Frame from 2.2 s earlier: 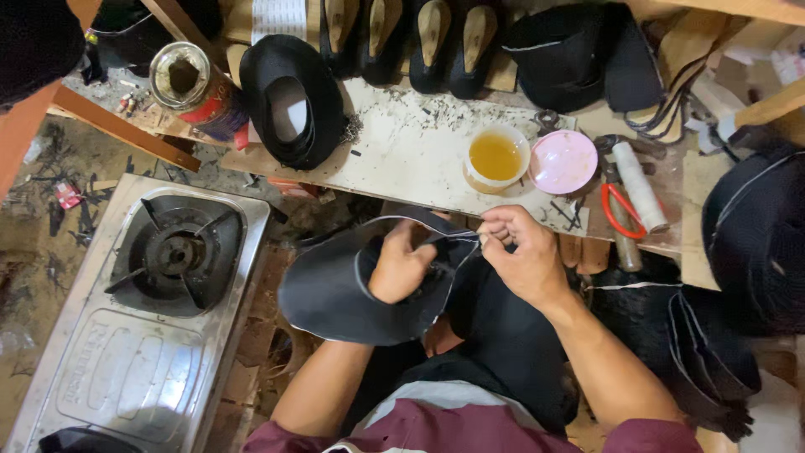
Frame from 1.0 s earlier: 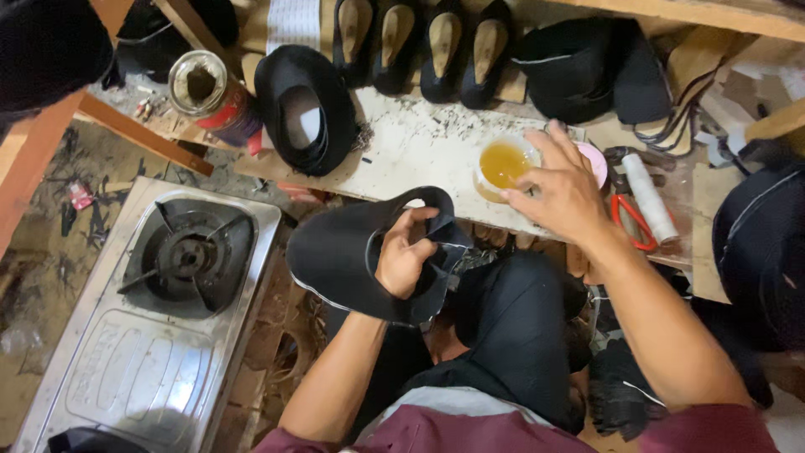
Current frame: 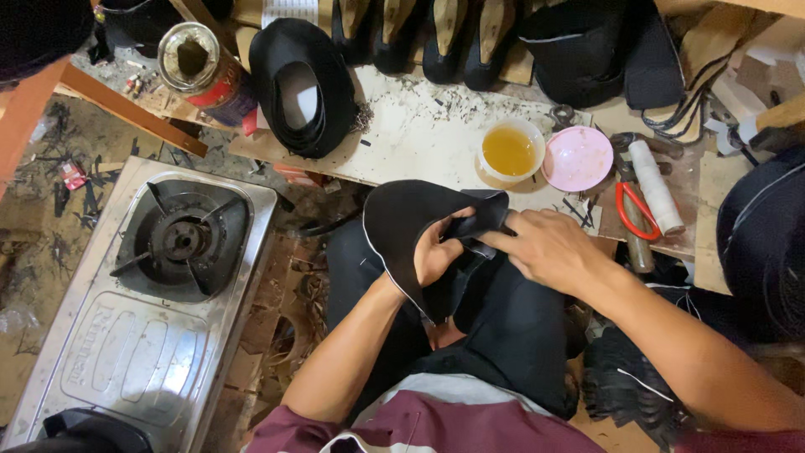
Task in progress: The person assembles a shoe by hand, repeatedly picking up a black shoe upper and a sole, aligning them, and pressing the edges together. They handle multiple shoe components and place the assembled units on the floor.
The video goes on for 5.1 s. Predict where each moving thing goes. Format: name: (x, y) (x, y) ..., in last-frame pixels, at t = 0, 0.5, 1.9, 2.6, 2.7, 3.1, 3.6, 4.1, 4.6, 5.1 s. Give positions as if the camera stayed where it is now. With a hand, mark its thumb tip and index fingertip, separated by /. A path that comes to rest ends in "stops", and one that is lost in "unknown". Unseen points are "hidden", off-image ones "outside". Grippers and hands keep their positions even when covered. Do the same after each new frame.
black shoe upper: (409, 226) (388, 239) (441, 268) (428, 269) (429, 268) (456, 267) (434, 268) (412, 283) (416, 284) (440, 295)
left hand: (463, 243)/(476, 211) (444, 237)/(452, 198) (457, 235)/(462, 202) (445, 226)/(441, 192) (448, 223)/(436, 194) (458, 235)/(441, 213) (460, 247)/(448, 215) (434, 237)/(442, 233) (457, 234)/(474, 237) (448, 231)/(461, 224)
right hand: (515, 255)/(482, 241) (506, 196)/(512, 154) (499, 270)/(473, 249) (505, 247)/(502, 224) (493, 254)/(498, 220) (470, 254)/(492, 211) (472, 240)/(485, 197) (503, 182)/(520, 163) (491, 246)/(470, 221) (503, 258)/(483, 247)

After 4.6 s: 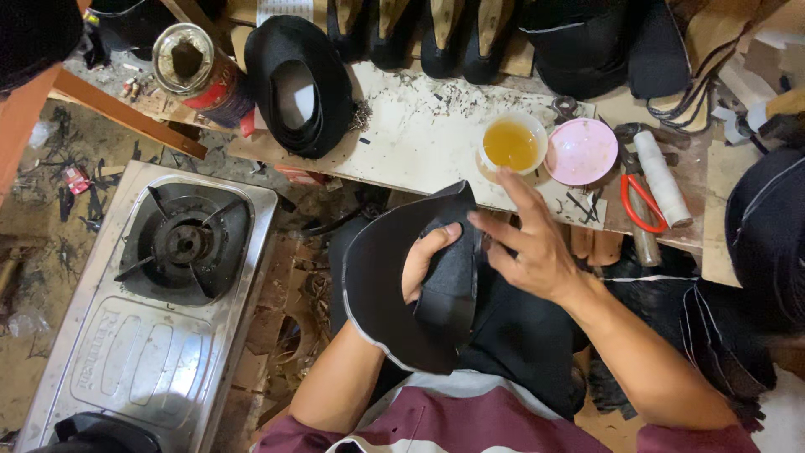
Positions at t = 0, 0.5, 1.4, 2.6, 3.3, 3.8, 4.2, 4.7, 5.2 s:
black shoe upper: (415, 283) (440, 293) (385, 205) (421, 300) (408, 282) (440, 289) (428, 277) (428, 277) (434, 280)
left hand: (457, 230)/(475, 233) (447, 227)/(461, 219) (439, 235)/(442, 219) (435, 217)/(446, 213) (404, 206)/(409, 202) (447, 218)/(451, 205) (424, 195)/(435, 189) (430, 225)/(441, 232) (443, 235)/(457, 224)
right hand: (492, 242)/(469, 217) (505, 255)/(484, 243) (500, 185)/(515, 145) (497, 261)/(469, 252) (509, 187)/(520, 175) (492, 237)/(465, 217) (488, 263)/(473, 237) (507, 192)/(517, 176) (500, 244)/(467, 229)

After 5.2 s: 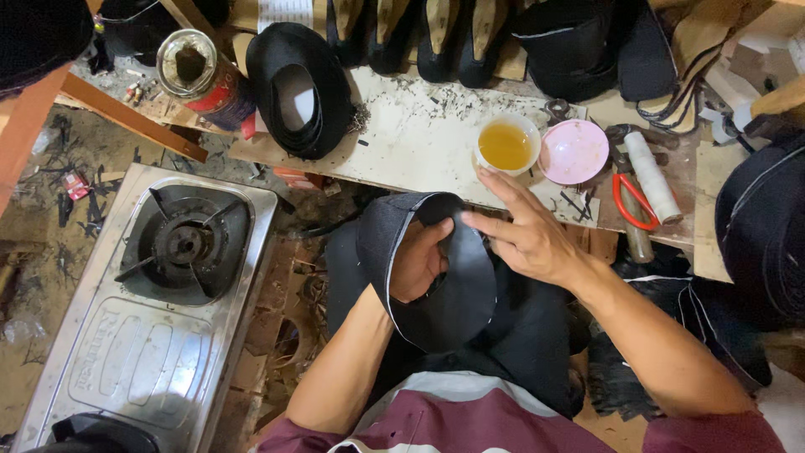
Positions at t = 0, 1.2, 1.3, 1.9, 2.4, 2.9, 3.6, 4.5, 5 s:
black shoe upper: (434, 271) (400, 262) (400, 258) (405, 264) (405, 256) (406, 265) (401, 264) (381, 254) (403, 253)
left hand: (443, 227)/(456, 216) (430, 226)/(410, 251) (428, 228)/(423, 247) (436, 232)/(433, 245) (422, 221)/(433, 216) (441, 231)/(458, 234) (436, 240)/(450, 233) (397, 214)/(415, 219) (408, 210)/(413, 206)
right hand: (498, 235)/(466, 220) (502, 182)/(512, 165) (502, 200)/(506, 191) (510, 253)/(484, 246) (509, 252)/(488, 245) (501, 194)/(508, 166) (499, 252)/(471, 245) (498, 246)/(479, 240) (500, 184)/(509, 169)

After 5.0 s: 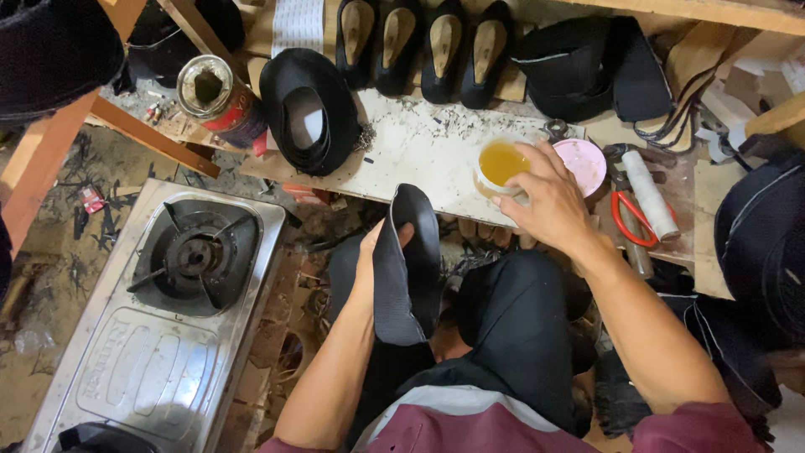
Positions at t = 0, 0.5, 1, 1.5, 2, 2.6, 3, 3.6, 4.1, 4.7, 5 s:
black shoe upper: (406, 267) (435, 281) (426, 274) (428, 279) (428, 277) (434, 281) (434, 264) (429, 256) (424, 246) (410, 246) (437, 270)
left hand: (411, 225)/(416, 221) (447, 245)/(458, 228) (428, 233)/(433, 236) (429, 246)/(435, 241) (427, 246)/(433, 232) (440, 249)/(450, 230) (435, 235)/(443, 238) (462, 258)/(442, 289) (468, 244)/(461, 272) (469, 255)/(479, 269) (531, 298)/(530, 305)
right hand: (500, 200)/(510, 186) (494, 232)/(465, 216) (486, 246)/(466, 241) (482, 202)/(488, 169) (490, 249)/(485, 230) (497, 259)/(473, 256) (487, 278)/(481, 252) (499, 269)/(477, 248) (502, 291)/(486, 287) (539, 321)/(528, 319) (528, 409)/(594, 361)

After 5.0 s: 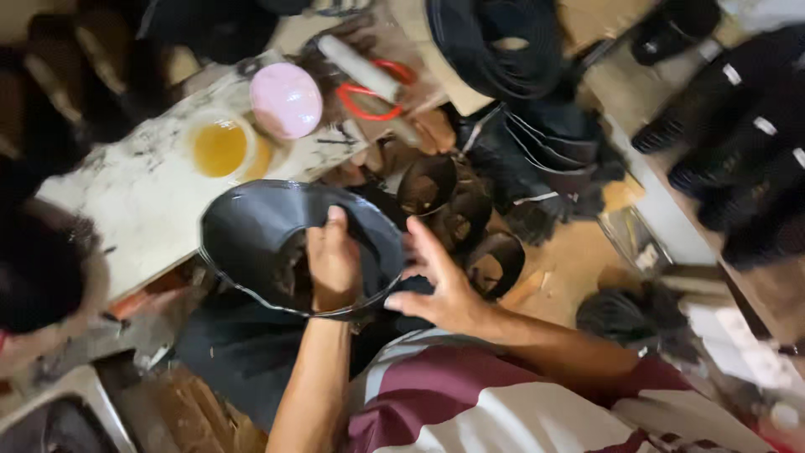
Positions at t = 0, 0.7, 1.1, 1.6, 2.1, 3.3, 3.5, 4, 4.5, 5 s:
black shoe upper: (299, 245) (549, 309) (540, 313) (518, 311) (518, 311) (518, 311) (518, 311) hidden hidden hidden
black plastic sheet: hidden hidden hidden hidden hidden hidden hidden (471, 199) (383, 253) (378, 271)
left hand: (338, 215)/(346, 220) (439, 257)/(441, 247) (435, 265)/(439, 256) (441, 269)/(445, 261) (442, 268)/(445, 261) (422, 240)/(424, 232) (427, 242)/(430, 233) (375, 251)/(394, 222) (270, 290)/(306, 243) (347, 277)/(343, 235)
right hand: (396, 306)/(412, 221) (574, 324)/(622, 306) (567, 325)/(609, 329) (528, 333)/(565, 327) (507, 310)/(518, 285) (450, 55)/(462, 45) (471, 77)/(478, 66) (474, 265)/(485, 212) (389, 327)/(377, 313) (391, 210)/(353, 192)

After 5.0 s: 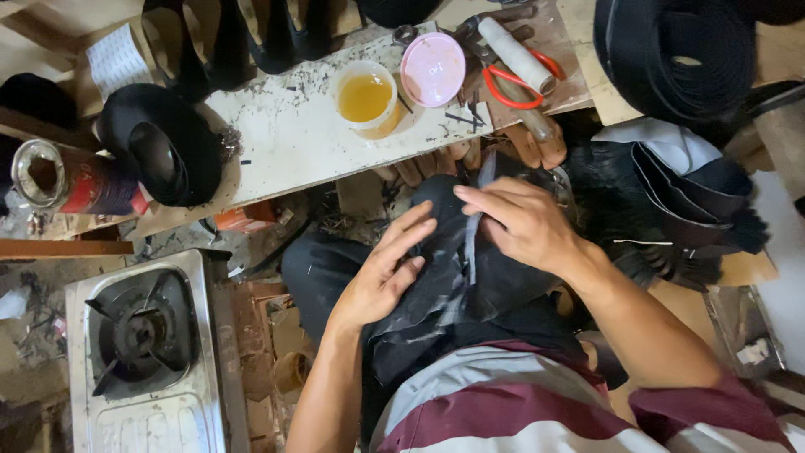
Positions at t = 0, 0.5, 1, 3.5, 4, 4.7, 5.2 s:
black plastic sheet: (459, 271) (535, 318) (555, 330) (359, 249) (424, 268) (416, 303) (407, 278)
left hand: (426, 266)/(435, 224) (463, 388)/(465, 356) (499, 358)/(502, 351) (223, 210)/(180, 156) (323, 391)/(320, 382) (258, 368)/(272, 355) (194, 376)/(146, 294)
right hand: (490, 215)/(462, 184) (574, 279)/(581, 274) (588, 306)/(588, 295) (515, 342)/(522, 267) (559, 344)/(572, 279) (596, 290)/(606, 216) (615, 191)/(611, 114)

